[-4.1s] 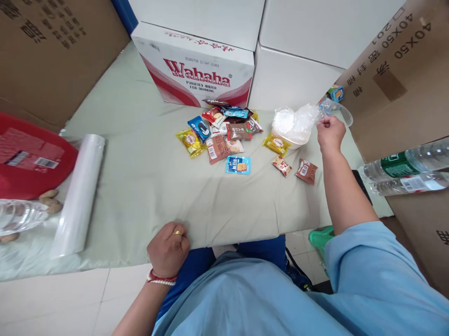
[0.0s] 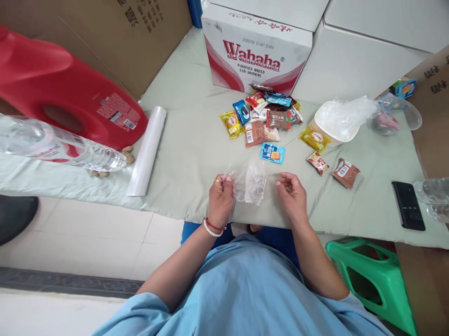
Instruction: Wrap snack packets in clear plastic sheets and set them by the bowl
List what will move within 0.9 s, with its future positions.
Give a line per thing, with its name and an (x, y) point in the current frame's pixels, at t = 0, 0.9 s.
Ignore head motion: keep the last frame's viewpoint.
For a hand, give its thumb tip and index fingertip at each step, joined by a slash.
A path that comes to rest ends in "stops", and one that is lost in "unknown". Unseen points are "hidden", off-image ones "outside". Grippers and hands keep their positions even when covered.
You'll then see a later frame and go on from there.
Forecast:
clear plastic sheet: (248, 184) (238, 184)
left hand: (231, 175)/(232, 185) (220, 176)/(217, 181)

